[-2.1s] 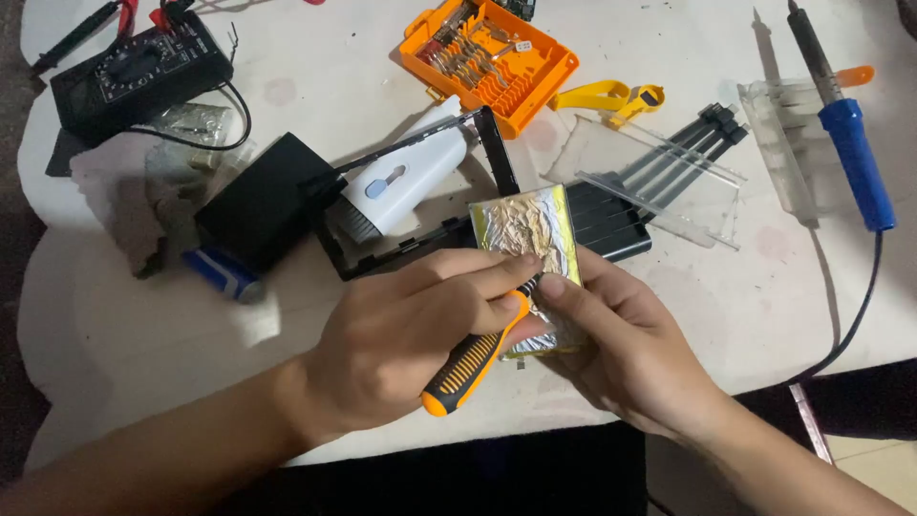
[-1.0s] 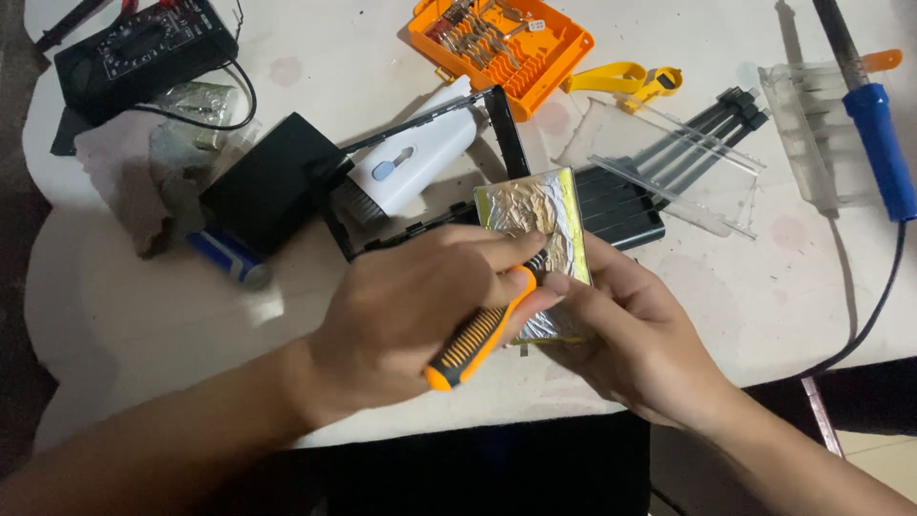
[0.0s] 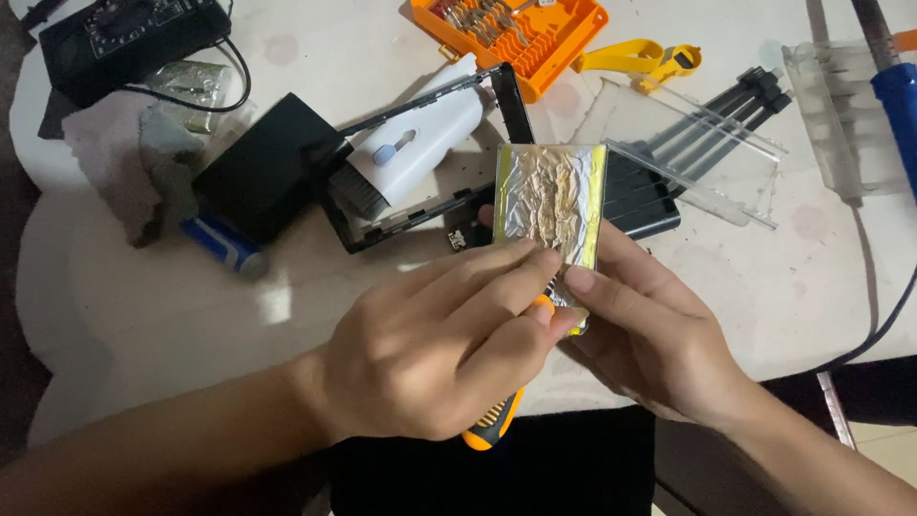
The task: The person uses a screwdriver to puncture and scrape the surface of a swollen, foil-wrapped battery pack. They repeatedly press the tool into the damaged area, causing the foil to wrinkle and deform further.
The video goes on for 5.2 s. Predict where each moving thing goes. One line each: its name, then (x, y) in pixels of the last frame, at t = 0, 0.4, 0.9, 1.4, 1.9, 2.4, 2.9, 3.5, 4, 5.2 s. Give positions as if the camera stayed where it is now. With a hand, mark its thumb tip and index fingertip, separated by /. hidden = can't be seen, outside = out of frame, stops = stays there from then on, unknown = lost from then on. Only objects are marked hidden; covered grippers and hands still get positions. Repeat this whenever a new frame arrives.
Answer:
orange and black screwdriver: (507, 387) (506, 391) (491, 319) (451, 311) (449, 315) (442, 245) (384, 212) (379, 194) (391, 144) (394, 135)
foil-wrapped battery pack: (547, 232) (547, 233) (549, 247) (562, 235) (569, 231) (566, 230) (565, 254) (549, 268) (534, 281) (533, 284)
left hand: (571, 321)/(533, 316) (572, 316)/(546, 309) (575, 304)/(535, 267) (542, 306)/(518, 268) (532, 311)/(510, 261) (511, 255)/(517, 192) (485, 221)/(443, 176) (475, 228)/(416, 186) (479, 200)/(499, 187) (465, 192)/(481, 163)
right hand: (570, 279)/(520, 226) (568, 282)/(525, 233) (581, 291)/(525, 233) (618, 252)/(544, 211) (622, 248)/(547, 211) (621, 246)/(551, 199) (616, 241)/(518, 232) (605, 251)/(503, 255) (587, 259)/(485, 266) (580, 265)/(485, 262)

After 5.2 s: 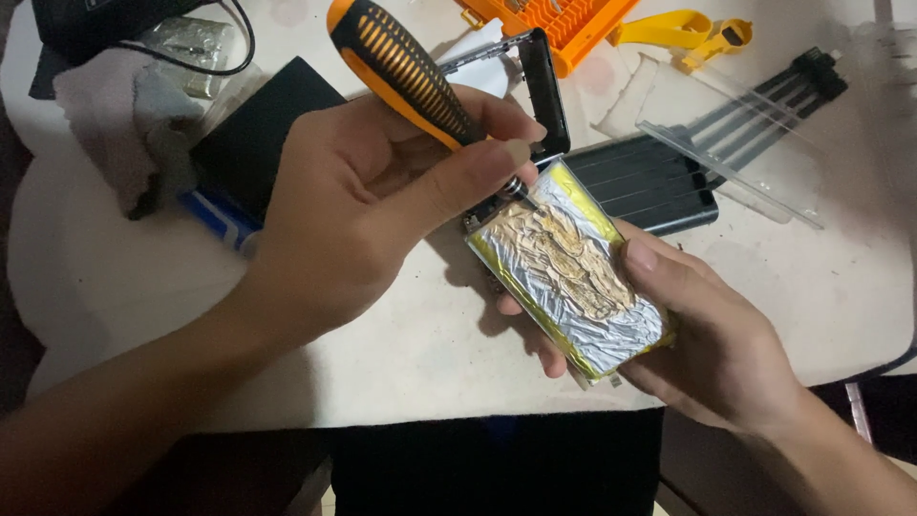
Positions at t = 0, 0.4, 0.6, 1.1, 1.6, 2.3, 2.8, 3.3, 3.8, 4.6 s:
orange and black screwdriver: (424, 95) (427, 93) (431, 97) (437, 100) (439, 104) (448, 114) (459, 132) (463, 141) (457, 149) (444, 139)
left hand: (502, 163)/(518, 132) (503, 166)/(523, 130) (503, 167)/(523, 138) (518, 178)/(531, 147) (520, 182)/(539, 161) (525, 184)/(537, 171) (531, 205)/(550, 189) (530, 219)/(545, 199) (538, 215)/(549, 199) (525, 205)/(536, 183)
right hand: (626, 251)/(513, 243) (628, 252)/(513, 246) (623, 255)/(513, 249) (622, 252)/(504, 244) (619, 257)/(511, 248) (617, 256)/(500, 246) (620, 255)/(516, 174) (614, 258)/(522, 174) (615, 262)/(503, 228) (620, 264)/(514, 233)

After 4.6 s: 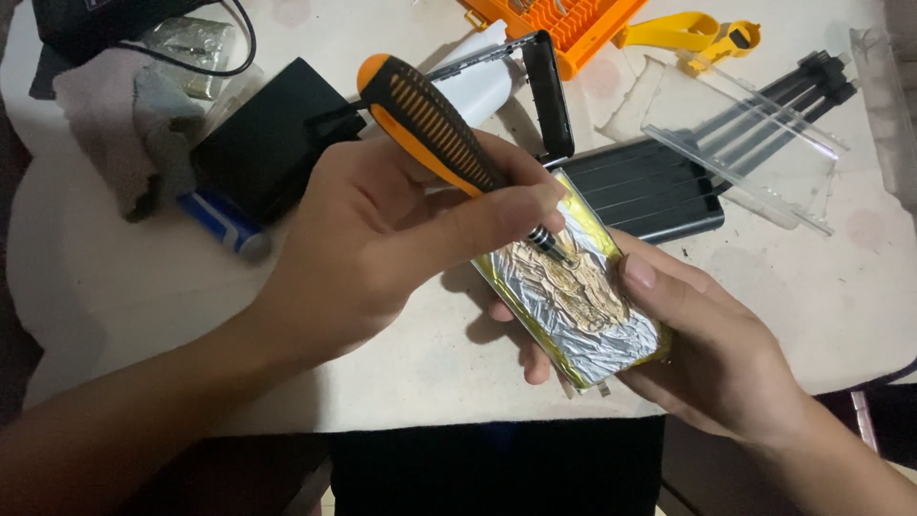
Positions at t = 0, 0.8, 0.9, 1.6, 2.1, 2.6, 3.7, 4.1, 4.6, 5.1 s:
orange and black screwdriver: (449, 143) (435, 132) (439, 126) (475, 184) (440, 182) (390, 82) (446, 171) (450, 165) (445, 145) (446, 148)
foil-wrapped battery pack: (570, 280) (672, 207) (671, 206) (665, 210) (662, 213) (633, 224) (589, 257) (588, 257) (586, 262) (586, 265)
black plastic frame: (461, 125) (450, 126) (442, 129) (444, 133) (423, 138) stops
left hand: (530, 211)/(541, 188) (514, 170)/(509, 155) (510, 167)/(507, 150) (495, 227)/(456, 220) (473, 233)/(422, 241) (505, 163)/(506, 111) (549, 229)/(543, 194) (547, 229)/(546, 195) (538, 205)/(537, 190) (538, 208)/(539, 199)
right hand: (626, 272)/(518, 237) (757, 194)/(626, 157) (753, 191)/(628, 161) (747, 196)/(620, 162) (743, 197)/(617, 167) (709, 209)/(582, 189) (641, 257)/(554, 210) (630, 260)/(544, 216) (626, 259)/(547, 218) (631, 262)/(529, 224)

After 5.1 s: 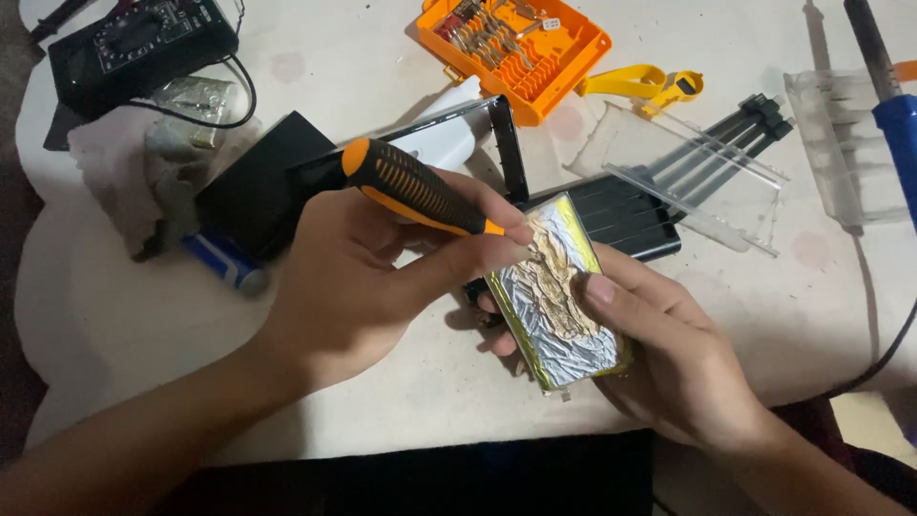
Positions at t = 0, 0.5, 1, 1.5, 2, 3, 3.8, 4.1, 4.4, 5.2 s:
orange and black screwdriver: (427, 195) (415, 186) (383, 139) (410, 243) (439, 230) (418, 214) (443, 235) (462, 251) (474, 240) (474, 228)
foil-wrapped battery pack: (555, 294) (552, 293) (578, 273) (618, 260) (615, 256) (562, 282) (552, 278) (554, 279) (553, 292) (550, 294)
left hand: (509, 245)/(510, 237) (506, 237)/(509, 220) (472, 189)/(484, 182) (441, 288)/(433, 288) (451, 282)/(391, 286) (502, 270)/(503, 245) (523, 293)/(523, 262) (536, 312)/(513, 268) (534, 305)/(508, 244) (535, 297)/(507, 251)
right hand: (590, 291)/(505, 257) (593, 284)/(505, 263) (623, 256)/(540, 230) (661, 246)/(590, 214) (656, 245)/(585, 216) (585, 297)/(546, 246) (604, 313)/(534, 251) (603, 316)/(531, 253) (593, 318)/(517, 262) (589, 320)/(518, 257)

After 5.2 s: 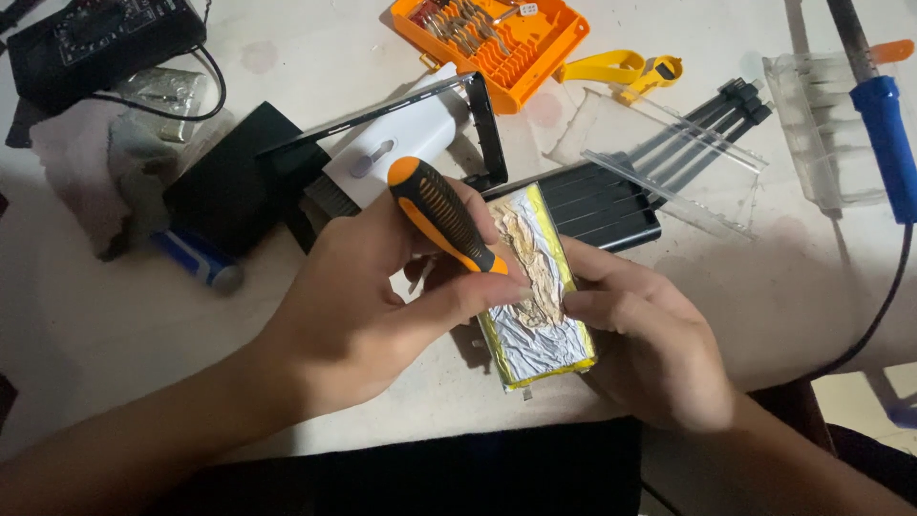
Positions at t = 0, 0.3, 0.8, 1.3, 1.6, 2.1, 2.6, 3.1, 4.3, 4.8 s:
orange and black screwdriver: (450, 221) (449, 216) (451, 219) (446, 210) (441, 209) (449, 225) (447, 221) (399, 161) (426, 210) (379, 247)
foil-wrapped battery pack: (530, 287) (531, 288) (529, 288) (530, 285) (530, 287) (527, 287) (528, 284) (528, 276) (519, 278) (540, 266)
left hand: (512, 290)/(484, 244) (511, 282)/(486, 237) (510, 288)/(487, 244) (507, 278)/(491, 236) (501, 274)/(486, 229) (509, 288)/(491, 242) (509, 280)/(494, 244) (458, 235)/(442, 195) (481, 278)/(467, 226) (407, 304)/(388, 276)
right hand: (569, 312)/(498, 250) (569, 310)/(496, 250) (564, 306)/(500, 246) (567, 306)/(496, 242) (566, 306)/(494, 241) (561, 303)/(497, 240) (562, 303)/(499, 238) (571, 292)/(500, 238) (562, 303)/(500, 232) (568, 286)/(507, 223)

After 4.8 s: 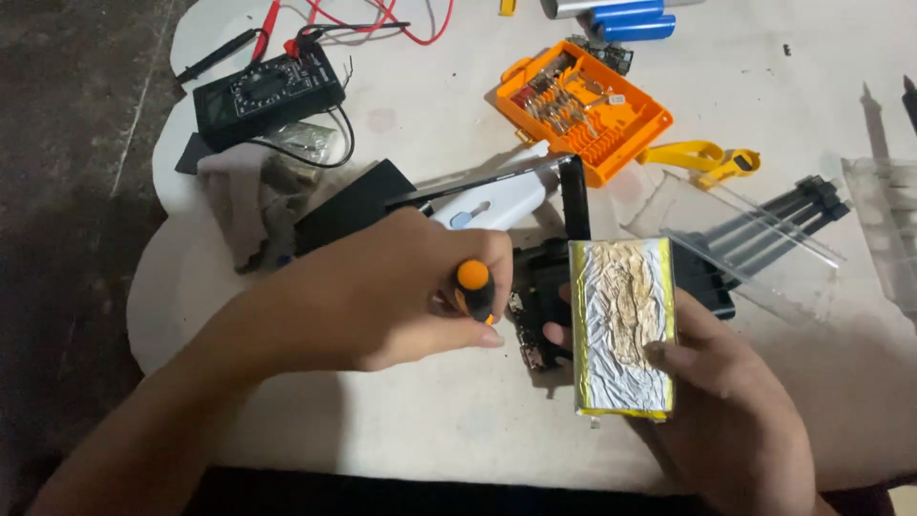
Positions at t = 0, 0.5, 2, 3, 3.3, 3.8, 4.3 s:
orange and black screwdriver: (476, 292) (462, 196) (529, 280) (532, 288) (522, 277) (519, 299) (528, 301)
foil-wrapped battery pack: (622, 328) (619, 313) (606, 323) (601, 322) (602, 323) (596, 326) (609, 314)
left hand: (494, 346)/(482, 318) (541, 255)/(509, 219) (595, 341)/(557, 297) (599, 343)/(563, 309) (587, 329)/(557, 301) (588, 349)/(555, 313) (593, 337)/(567, 309)
right hand: (654, 351)/(588, 284) (624, 377)/(607, 260) (617, 382)/(593, 282) (615, 385)/(595, 279) (616, 377)/(583, 279) (602, 386)/(577, 279) (623, 376)/(599, 274)

